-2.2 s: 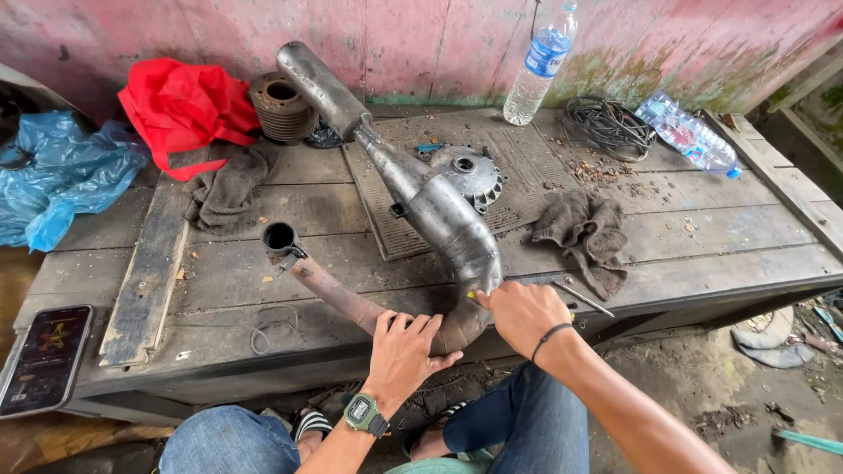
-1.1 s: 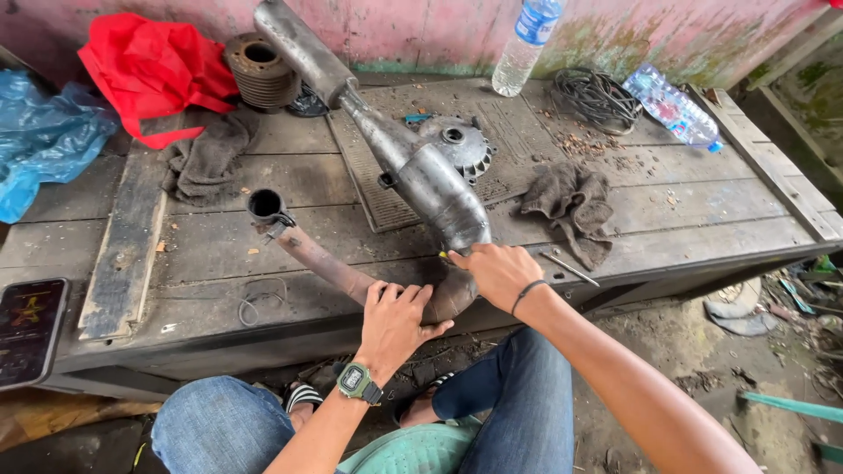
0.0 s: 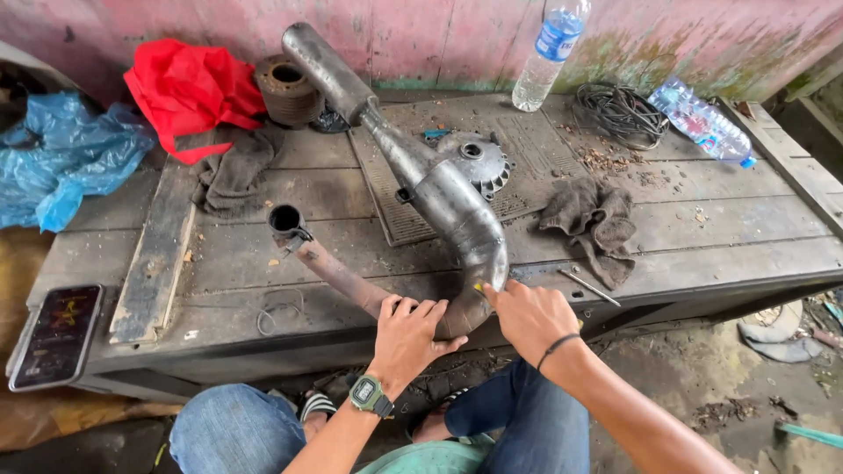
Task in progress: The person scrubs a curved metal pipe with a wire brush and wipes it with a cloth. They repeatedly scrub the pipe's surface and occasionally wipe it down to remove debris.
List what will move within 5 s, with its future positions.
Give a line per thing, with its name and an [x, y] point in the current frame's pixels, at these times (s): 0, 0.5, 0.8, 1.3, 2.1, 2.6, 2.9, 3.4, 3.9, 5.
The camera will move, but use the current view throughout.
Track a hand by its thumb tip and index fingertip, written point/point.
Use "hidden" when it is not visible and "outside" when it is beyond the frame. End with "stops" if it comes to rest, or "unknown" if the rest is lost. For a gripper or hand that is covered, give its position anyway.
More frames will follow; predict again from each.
curved metal exhaust pipe: [457, 216] [458, 221] [454, 212] [456, 207] [458, 210] [458, 208] [459, 210] [461, 208] [464, 210] [481, 216]
yellow-handled wire brush: [485, 290] [470, 278] [485, 283] [481, 287] [475, 284] [492, 265] [491, 285] [545, 301] [578, 364] [567, 355]
left hand: [460, 339]/[444, 306] [459, 341]/[444, 306] [459, 339]/[444, 304] [459, 337]/[444, 304] [460, 337]/[446, 305] [460, 338]/[447, 303] [461, 337]/[448, 303] [470, 335]/[449, 298] [492, 323]/[509, 299] [373, 265]/[344, 258]
right hand: [507, 308]/[492, 298] [502, 300]/[477, 283] [518, 304]/[491, 284] [518, 312]/[485, 291] [510, 311]/[479, 288] [514, 307]/[497, 302] [524, 313]/[496, 296] [560, 327]/[543, 309] [575, 369]/[571, 344] [563, 363]/[565, 337]

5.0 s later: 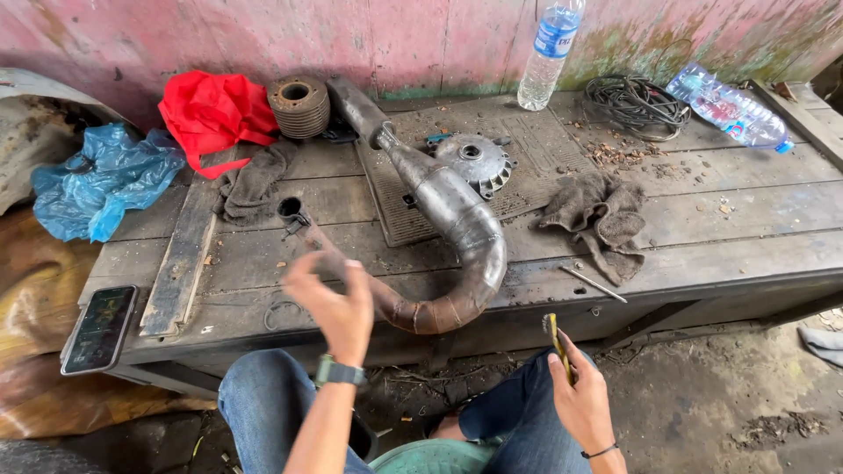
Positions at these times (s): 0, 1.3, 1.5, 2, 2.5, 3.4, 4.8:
curved metal exhaust pipe: [456, 211] [468, 219] [464, 220] [465, 218] [463, 217] [469, 220] [470, 222]
yellow-handled wire brush: [560, 349] [466, 280] [485, 280] [475, 278] [465, 276] [486, 280] [477, 287]
left hand: [353, 260]/[325, 255] [346, 241]/[337, 242] stops
right hand: [553, 357]/[560, 332] [497, 294]/[484, 297] [504, 284]/[501, 293] [501, 275]/[502, 283] [488, 277]/[490, 284] [514, 281]/[510, 288] [515, 306]/[488, 297]

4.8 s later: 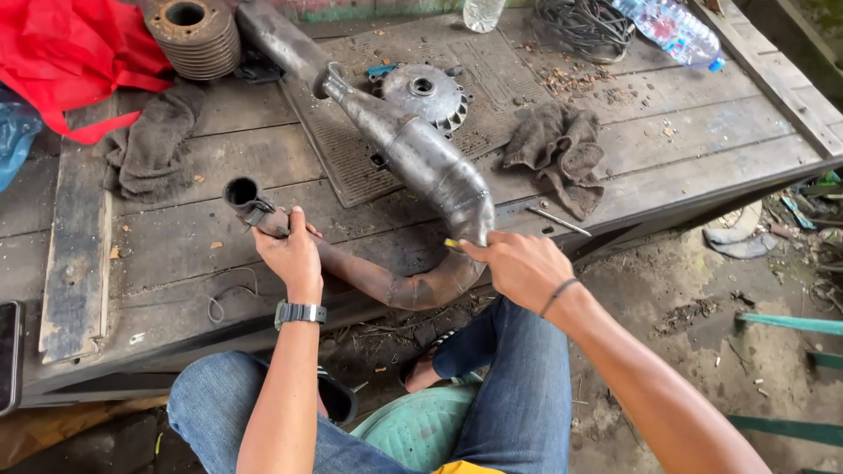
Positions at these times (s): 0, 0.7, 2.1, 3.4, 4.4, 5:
yellow-handled wire brush: [457, 245] [491, 240] [479, 229] [454, 236] hidden [444, 240]
right hand: [502, 261]/[470, 254] [519, 270]/[489, 248] [513, 241]/[483, 241] [465, 222]/[469, 225] [444, 214]/[453, 218] [453, 224]/[464, 229]

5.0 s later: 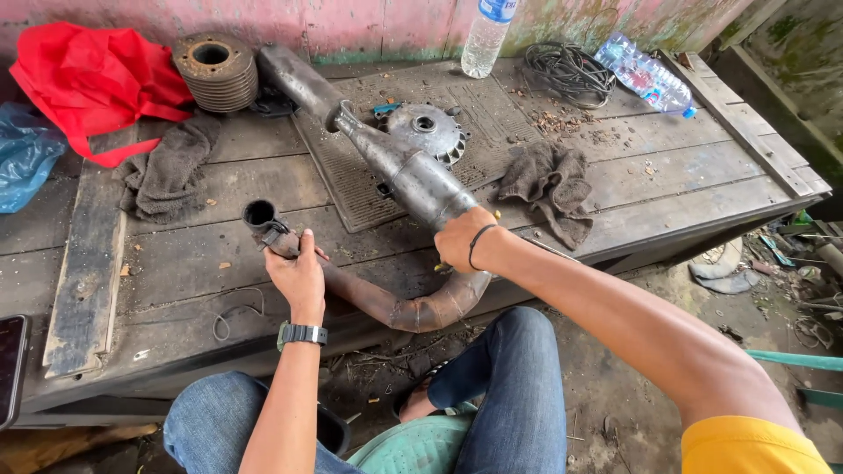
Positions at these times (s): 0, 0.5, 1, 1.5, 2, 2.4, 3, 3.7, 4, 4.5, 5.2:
yellow-handled wire brush: [444, 265] [458, 251] [445, 265] [485, 252] [491, 252] [518, 265] [501, 251] [510, 236] [520, 238] [511, 277] [515, 286]
left hand: [307, 234]/[296, 235] [307, 235]/[296, 235] [307, 235]/[296, 235] [306, 237]/[272, 232] [461, 306]/[432, 275] [469, 317]/[439, 288] [466, 323]/[440, 291] stops
right hand: [453, 250]/[463, 254] [480, 249]/[478, 253] [475, 257]/[462, 263] [512, 271]/[489, 258] [508, 282]/[490, 263] [506, 266]/[501, 257] [481, 253]/[483, 240] [487, 242]/[487, 225] [499, 237]/[500, 221] [489, 268]/[494, 258] [506, 278]/[513, 276]

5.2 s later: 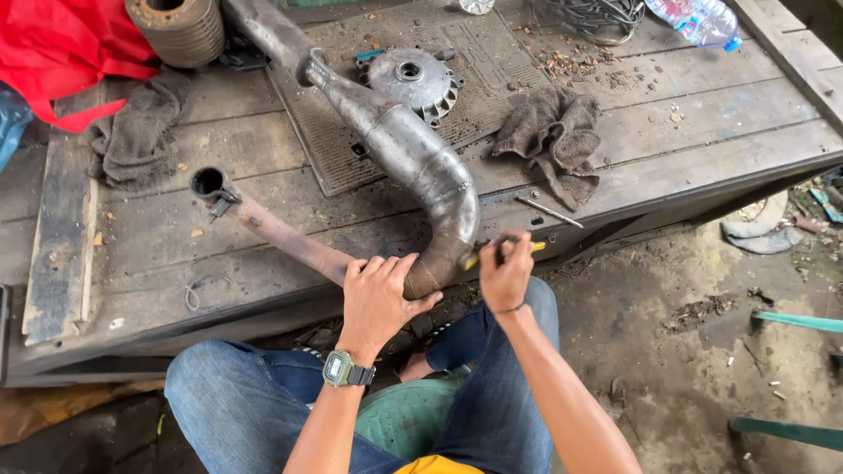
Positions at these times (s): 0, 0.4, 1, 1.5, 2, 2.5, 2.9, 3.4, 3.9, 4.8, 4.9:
yellow-handled wire brush: [501, 254] [496, 258] [503, 246] [512, 241] [490, 247] [483, 251] [491, 228] [477, 247] [508, 214] [504, 226] [505, 226]
right hand: [492, 246]/[499, 244] [484, 247]/[492, 251] [484, 242]/[487, 243] [487, 234]/[492, 236] [465, 238]/[468, 235] [455, 244]/[461, 239] [455, 226]/[468, 218] [445, 237]/[457, 237] [464, 213]/[480, 210] [480, 212]/[492, 207] [481, 212]/[491, 206]

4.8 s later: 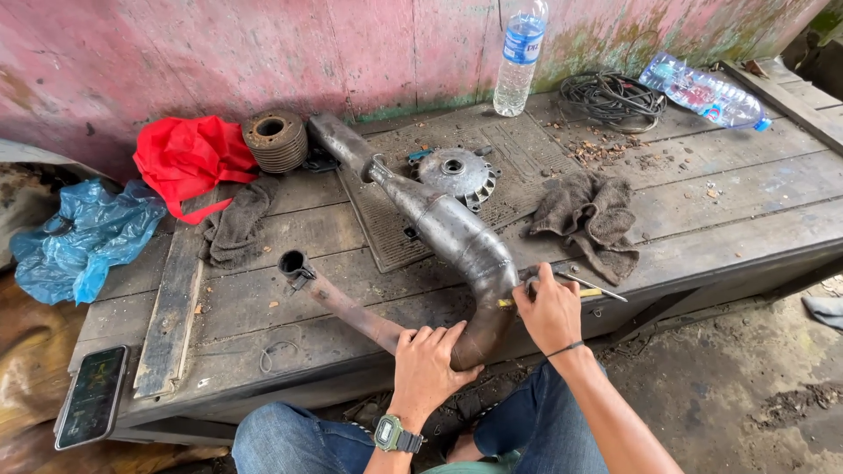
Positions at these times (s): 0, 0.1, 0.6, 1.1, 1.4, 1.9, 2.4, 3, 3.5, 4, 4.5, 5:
yellow-handled wire brush: [544, 298] [545, 297] [544, 286] [516, 303] [516, 297] [548, 280] [527, 321] [525, 319] [530, 342] [541, 342] stops
right hand: [520, 285]/[531, 280] [520, 284]/[530, 279] [504, 284]/[517, 278] [490, 300]/[499, 291] [487, 296]/[497, 288] [510, 288]/[522, 276] [496, 311]/[504, 305] [496, 315]/[503, 306] [509, 333]/[510, 334] [522, 334]/[523, 337] [525, 334]/[527, 338] [516, 335]/[519, 339]

